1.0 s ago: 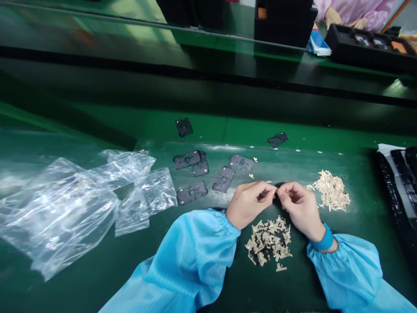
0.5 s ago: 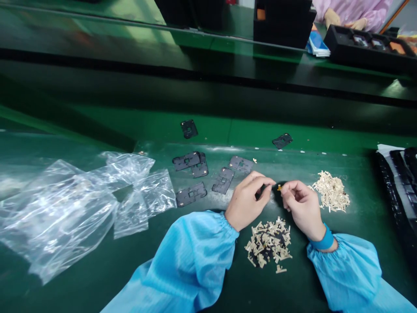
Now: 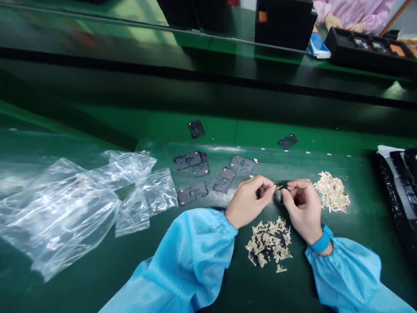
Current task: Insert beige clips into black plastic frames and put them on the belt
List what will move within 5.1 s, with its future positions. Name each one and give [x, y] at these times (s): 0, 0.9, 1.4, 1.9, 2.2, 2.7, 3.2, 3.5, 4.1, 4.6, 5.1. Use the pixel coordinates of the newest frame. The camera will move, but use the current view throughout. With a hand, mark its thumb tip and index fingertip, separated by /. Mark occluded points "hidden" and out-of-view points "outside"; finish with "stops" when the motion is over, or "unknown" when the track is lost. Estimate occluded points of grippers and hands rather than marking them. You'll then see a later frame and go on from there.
black plastic frame: [196, 130] [196, 130] [196, 130] [196, 130] [196, 130] [212, 128] [226, 127] [282, 178] [273, 177] stops
small beige and black clip: [280, 187] [293, 190] [281, 210] [283, 213] [286, 190] [285, 189] [285, 187] [285, 188] [281, 192] stops
left hand: [271, 188]/[271, 194] [278, 197]/[275, 196] [281, 217]/[275, 204] [281, 213]/[275, 201] [265, 181]/[263, 178] [236, 131]/[222, 128] [227, 128]/[224, 128] [280, 168]/[270, 172] [276, 171]/[267, 177] stops
right hand: [284, 191]/[286, 187] [299, 179]/[298, 186] [281, 210]/[284, 218] [286, 215]/[288, 217] [286, 189]/[288, 194] [288, 188]/[287, 191] [286, 189]/[287, 191] [284, 191]/[288, 192] [281, 194]/[284, 196] stops

